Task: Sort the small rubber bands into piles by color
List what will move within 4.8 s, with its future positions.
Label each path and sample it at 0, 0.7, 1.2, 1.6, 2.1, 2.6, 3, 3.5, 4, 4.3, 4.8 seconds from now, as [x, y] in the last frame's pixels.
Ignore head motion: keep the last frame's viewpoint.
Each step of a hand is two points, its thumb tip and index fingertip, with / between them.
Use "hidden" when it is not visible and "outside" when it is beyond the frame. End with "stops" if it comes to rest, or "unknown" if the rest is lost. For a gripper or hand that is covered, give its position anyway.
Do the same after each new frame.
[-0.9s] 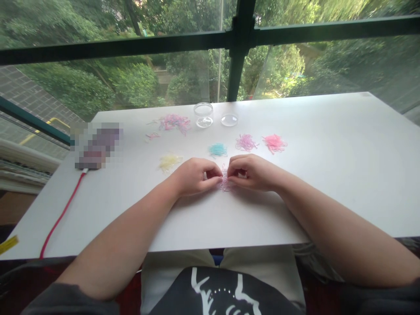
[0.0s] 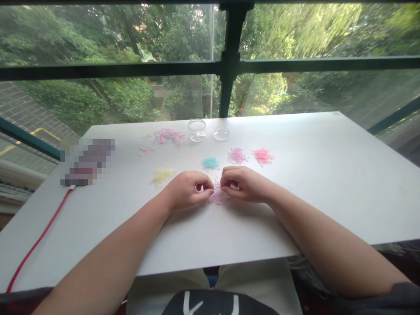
pink rubber band: [219, 186] [263, 156] [263, 147] hidden hidden hidden hidden hidden hidden hidden hidden
left hand: [209, 191]/[211, 194] [204, 186]/[203, 189] [204, 187]/[204, 190] [204, 188]/[205, 190] [204, 188]/[212, 184] [203, 188]/[212, 188] [205, 188]/[217, 185] [204, 188]/[215, 184] [209, 189]/[214, 187] [216, 194]/[217, 191] [214, 192]/[217, 194]
right hand: [228, 189]/[225, 192] [268, 156]/[266, 157] [267, 151]/[262, 149] [244, 168]/[240, 169] [236, 175]/[229, 172] [232, 185]/[227, 186] [230, 185]/[227, 186] [238, 196]/[235, 195] [237, 193]/[234, 195] [233, 193]/[231, 195] [231, 194]/[229, 196]

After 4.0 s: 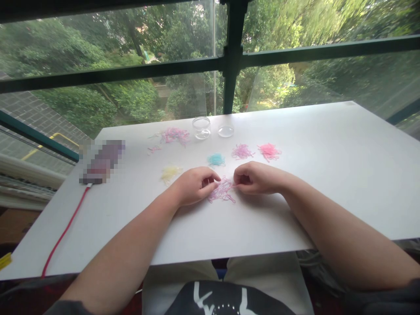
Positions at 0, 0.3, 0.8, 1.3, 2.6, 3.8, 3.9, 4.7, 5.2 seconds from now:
pink rubber band: hidden [229, 186] [227, 185] [227, 184] [273, 149] hidden hidden hidden hidden
right hand: [243, 188]/[240, 190] [239, 189]/[237, 191] [238, 190]/[235, 191] [237, 188]/[235, 189] [277, 149]/[276, 153] [239, 186]/[236, 184] [239, 186]/[236, 186] stops

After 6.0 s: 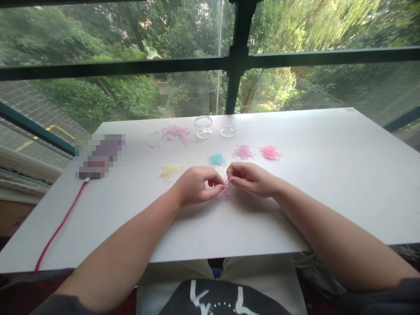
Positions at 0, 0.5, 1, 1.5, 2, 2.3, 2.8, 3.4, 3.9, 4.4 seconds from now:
pink rubber band: [226, 182] [226, 181] [226, 179] [225, 181] [235, 167] [267, 147] [274, 145] hidden hidden hidden
left hand: [220, 187]/[222, 188] [218, 184]/[221, 187] [217, 183]/[219, 186] [218, 183]/[219, 186] [216, 181]/[219, 182] [215, 180]/[217, 181] [213, 178]/[214, 177] stops
right hand: [231, 182]/[235, 183] [232, 180]/[235, 182] [232, 179]/[231, 178] [229, 182]/[231, 183] [241, 169]/[243, 171] [270, 149]/[272, 151] [278, 144]/[276, 148] [256, 150]/[253, 150] [260, 151]/[256, 151] [250, 154]/[250, 154]

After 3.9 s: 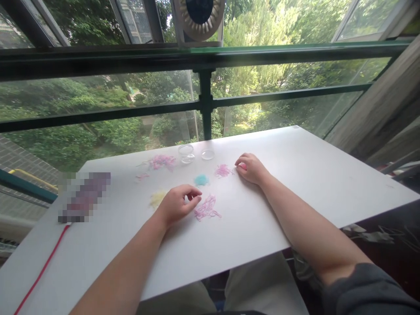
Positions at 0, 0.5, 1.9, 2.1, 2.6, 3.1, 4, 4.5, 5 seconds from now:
purple rubber band: hidden hidden hidden [209, 198] [209, 199] [209, 200] [209, 200] [222, 177] [228, 169]
left hand: [199, 198]/[200, 197] [200, 199]/[201, 199] [201, 203]/[203, 201] [208, 206]/[206, 203] [204, 204]/[203, 205] [205, 204]/[204, 205] [204, 205]/[205, 208] [200, 204]/[201, 207] [199, 203]/[201, 204]
right hand: [238, 167]/[235, 168] [230, 172]/[230, 172] [216, 198]/[214, 201] [214, 197]/[213, 200] [216, 199]/[214, 201] [214, 202]/[211, 201] [216, 198]/[214, 202] [226, 177]/[225, 180] [233, 170]/[231, 172]

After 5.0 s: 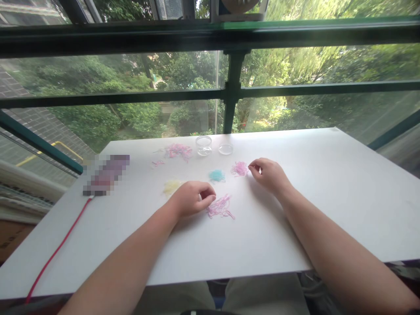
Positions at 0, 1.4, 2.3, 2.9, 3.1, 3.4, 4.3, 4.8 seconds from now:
purple rubber band: hidden hidden [228, 194] [223, 197] [223, 196] [239, 182] [245, 170] hidden
right hand: [252, 169]/[249, 171] [231, 196]/[230, 198] [234, 195]/[234, 196] [229, 200]/[231, 200] [231, 199]/[232, 200] [244, 184]/[245, 185] [249, 174]/[247, 175] [234, 200]/[229, 197]

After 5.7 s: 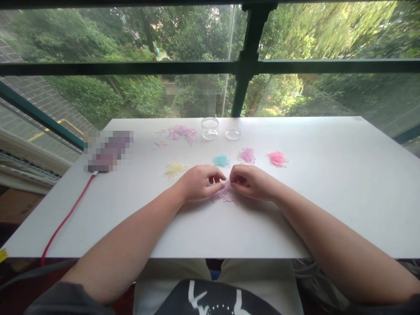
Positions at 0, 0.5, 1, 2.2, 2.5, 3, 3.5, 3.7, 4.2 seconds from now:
pink rubber band: hidden [227, 184] [226, 179] [226, 177] [226, 177] [226, 177] [232, 172] [268, 153] [280, 154]
left hand: [222, 186]/[225, 183] [222, 186]/[225, 184] [220, 182]/[223, 184] [224, 177]/[223, 178] [222, 176]/[222, 178] [221, 177]/[221, 179] [218, 178]/[219, 181] [215, 176]/[215, 179] [215, 178]/[215, 180]
right hand: [236, 185]/[235, 186] [236, 186]/[234, 187] [238, 186]/[231, 183] [230, 182]/[228, 177] [232, 180]/[231, 181] [235, 179]/[233, 181] [244, 174]/[242, 176] [275, 157]/[272, 159] [286, 155]/[283, 156]

